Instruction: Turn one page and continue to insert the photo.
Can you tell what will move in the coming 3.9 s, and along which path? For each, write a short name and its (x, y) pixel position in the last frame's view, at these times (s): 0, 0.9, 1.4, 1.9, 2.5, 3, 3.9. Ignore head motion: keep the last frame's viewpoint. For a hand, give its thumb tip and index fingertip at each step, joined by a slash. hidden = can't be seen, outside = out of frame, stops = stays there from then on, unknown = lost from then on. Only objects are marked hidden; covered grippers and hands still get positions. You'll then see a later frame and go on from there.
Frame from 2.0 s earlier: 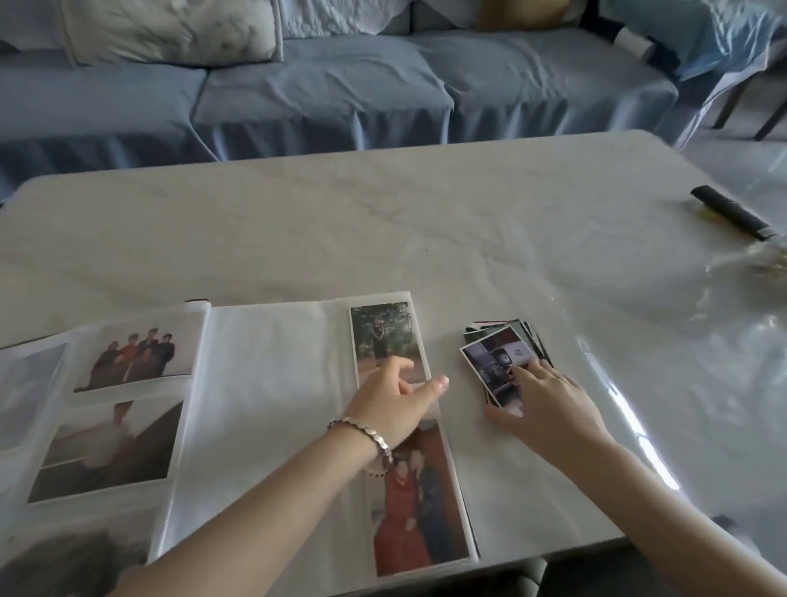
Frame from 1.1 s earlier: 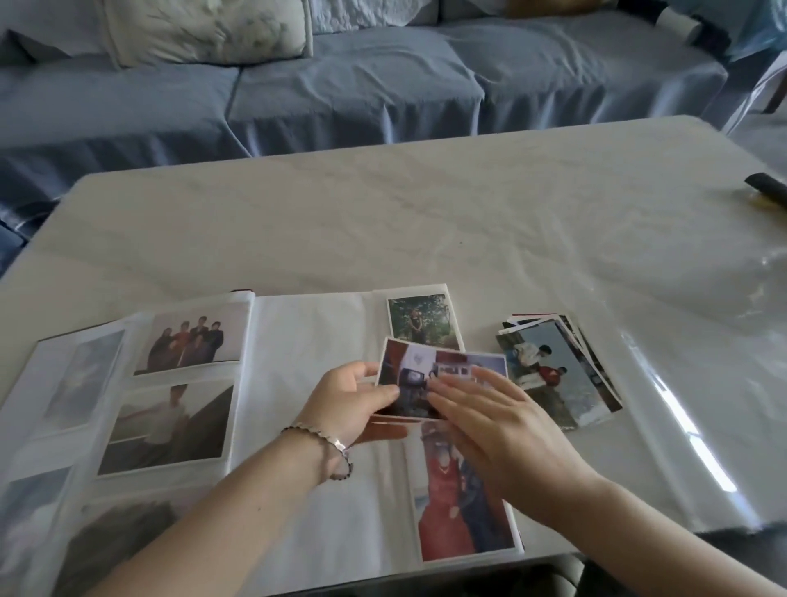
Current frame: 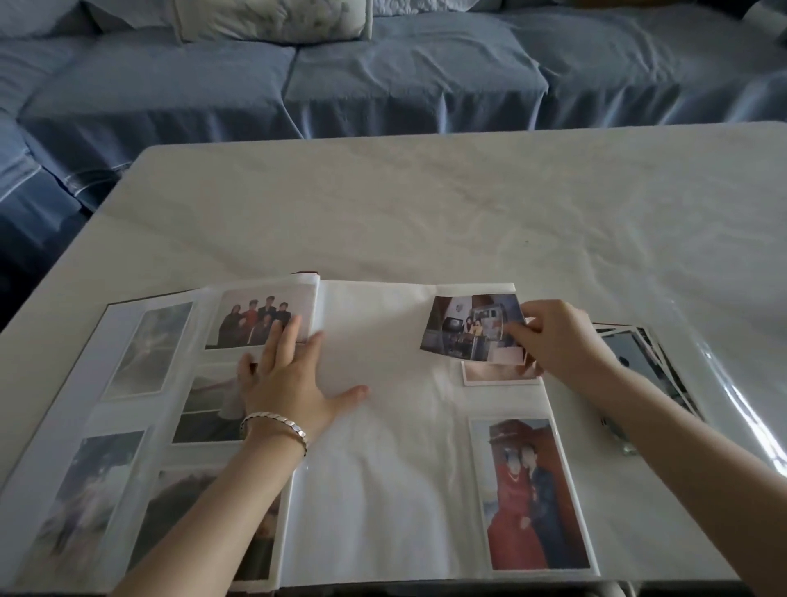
photo of a room with a TV: (473, 329) (410, 323) (379, 322) (378, 320) stops
photo of two people in white and red outdoors: (635, 361) (635, 361) (635, 361) (635, 361) (635, 361) (635, 361) (612, 376)
left hand: (369, 381)/(321, 325) (371, 381)/(320, 321) (368, 382)/(323, 323) (370, 381)/(322, 322) (370, 382)/(320, 321) (369, 381)/(320, 321) (365, 382)/(348, 346)
right hand: (506, 324)/(507, 337) (453, 315)/(448, 307) (439, 312)/(426, 317) (425, 321)/(424, 323) (434, 316)/(433, 310) (425, 333)/(416, 317) (611, 391)/(600, 372)

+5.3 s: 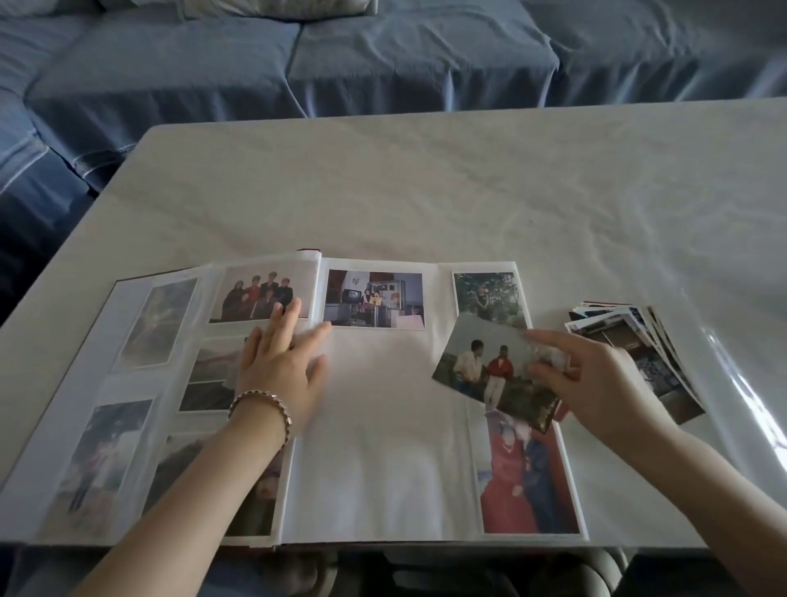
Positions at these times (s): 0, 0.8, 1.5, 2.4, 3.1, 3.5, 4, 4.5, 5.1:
photo of two people in white and red outdoors: (500, 372) (440, 378) (377, 378) stops
photo of two people in a doorway: (637, 358) (637, 358) (637, 358) (637, 358) (637, 358) (637, 358) (619, 354) (636, 359) (486, 421)
left hand: (319, 347)/(329, 311) (323, 348)/(329, 311) (323, 346)/(330, 309) (324, 347)/(330, 312) (325, 344)/(330, 309) (325, 345)/(330, 309) (398, 390)/(406, 352) (392, 397)/(403, 368) (422, 383)/(426, 343)
right hand: (527, 367)/(519, 327) (489, 355)/(491, 332) (439, 366)/(432, 368) (435, 368)/(436, 378) (448, 357)/(448, 352) (387, 388)/(391, 335) (593, 379)/(613, 351) (624, 377)/(624, 398) (476, 410)/(476, 363)

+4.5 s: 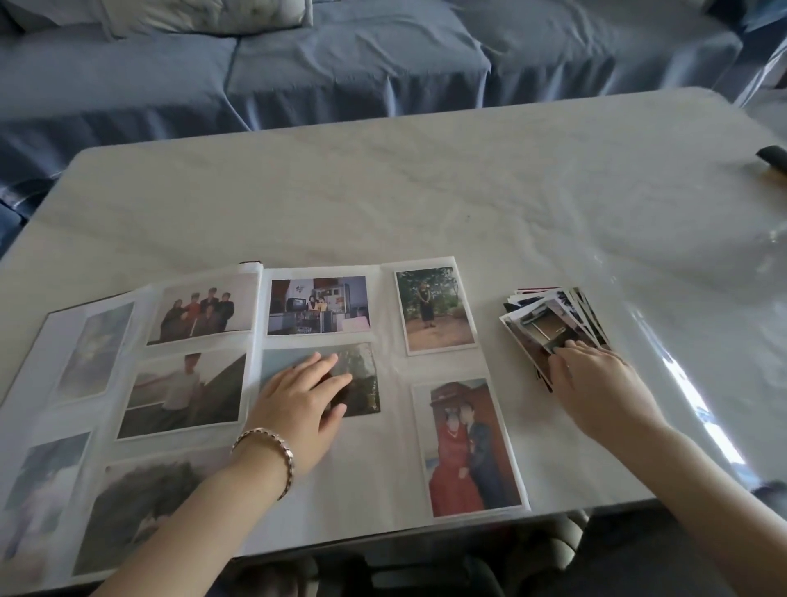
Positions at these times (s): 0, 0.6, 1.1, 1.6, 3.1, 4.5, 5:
photo of two people in a doorway: (550, 335) (394, 404) (474, 397) (454, 445) (428, 479) (320, 488) (321, 488)
left hand: (342, 400)/(352, 370) (365, 381)/(365, 342) (294, 375)/(297, 331) (289, 381)/(295, 344) stops
right hand: (556, 354)/(559, 374) (414, 402)/(414, 356) (483, 365)/(463, 340) (446, 405)/(419, 382) (470, 442)/(466, 437) (391, 437)/(387, 452) (384, 447)/(388, 457)

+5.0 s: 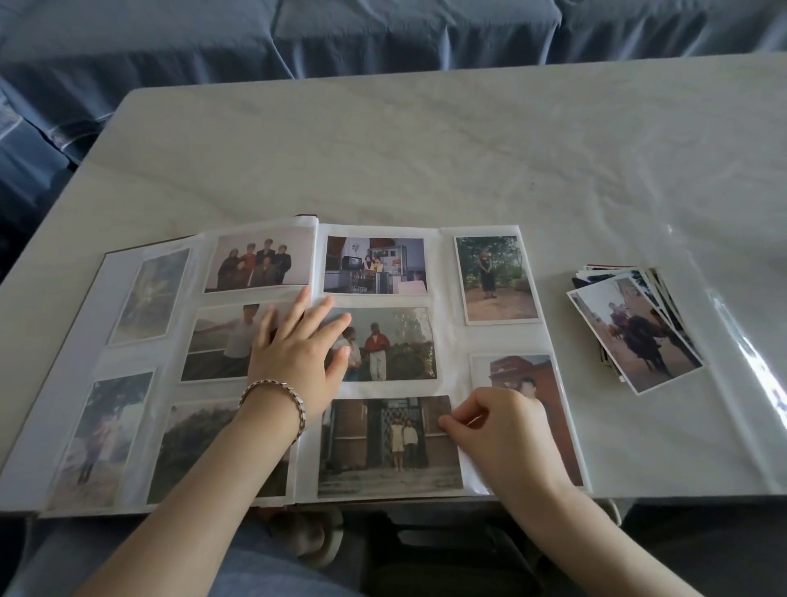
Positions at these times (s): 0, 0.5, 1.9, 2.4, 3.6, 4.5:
open photo album: (305, 363) (305, 363) (322, 363) (329, 359) (307, 369) (304, 370)
left hand: (347, 336)/(352, 303) (347, 335)/(353, 302) (488, 287)/(476, 298) (492, 283)/(488, 305) (171, 307)/(159, 265) (340, 310)/(345, 294)
right hand: (441, 413)/(447, 424) (439, 420)/(449, 427) (538, 357)/(542, 321) (514, 354)/(522, 317) (274, 365)/(264, 317) (520, 333)/(520, 308)

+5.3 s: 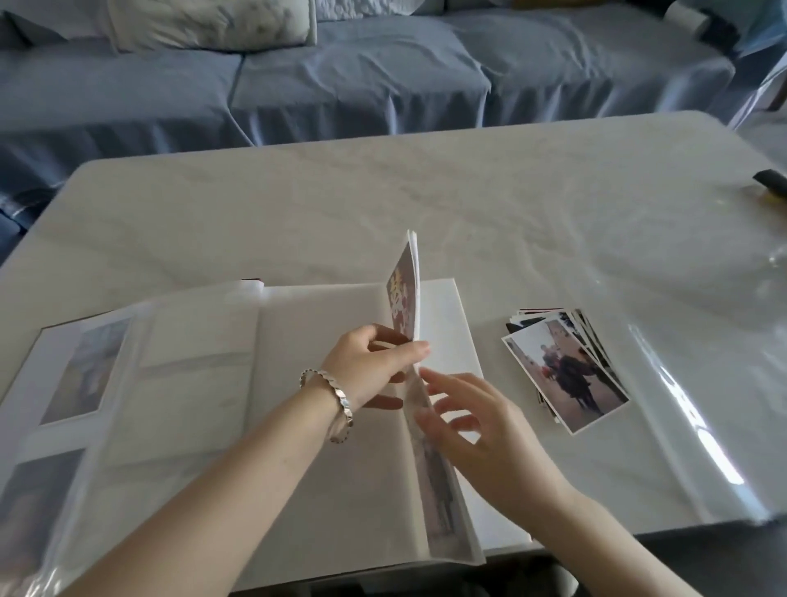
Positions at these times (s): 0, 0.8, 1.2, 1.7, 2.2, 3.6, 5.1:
photo of a rider on a dark animal: (566, 374) (566, 374) (553, 358) (539, 368) (402, 358) (379, 339) (438, 329)
left hand: (432, 340)/(413, 343) (331, 376)/(317, 302) (422, 392)/(408, 337) (388, 399)/(374, 346) (374, 361)/(386, 375) (362, 320)/(338, 308) (396, 357)/(404, 343)
right hand: (413, 410)/(409, 362) (499, 392)/(498, 360) (529, 389)/(548, 351) (570, 383)/(548, 354) (429, 393)/(396, 353) (456, 414)/(452, 377) (485, 434)/(474, 401)

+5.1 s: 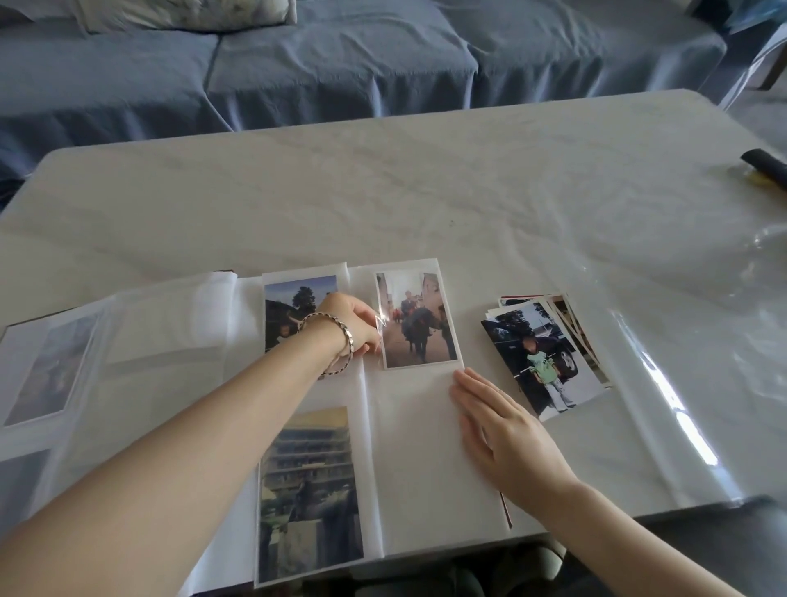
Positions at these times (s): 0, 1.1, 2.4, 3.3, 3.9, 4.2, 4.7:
photo of a child in a green shirt: (544, 359) (536, 339) (327, 356) (349, 429) (358, 466) (372, 482) (391, 473)
left hand: (374, 347)/(381, 332) (357, 393)/(369, 357) (293, 374)/(279, 313) (315, 403)/(320, 341) (324, 437)/(329, 387) (338, 450)/(350, 398) (358, 443)/(363, 384)
right hand: (464, 423)/(453, 390) (546, 359)/(557, 385) (447, 427)/(437, 405) (452, 415)/(435, 396) (453, 423)/(437, 402) (452, 418)/(431, 393) (470, 404)/(448, 381)

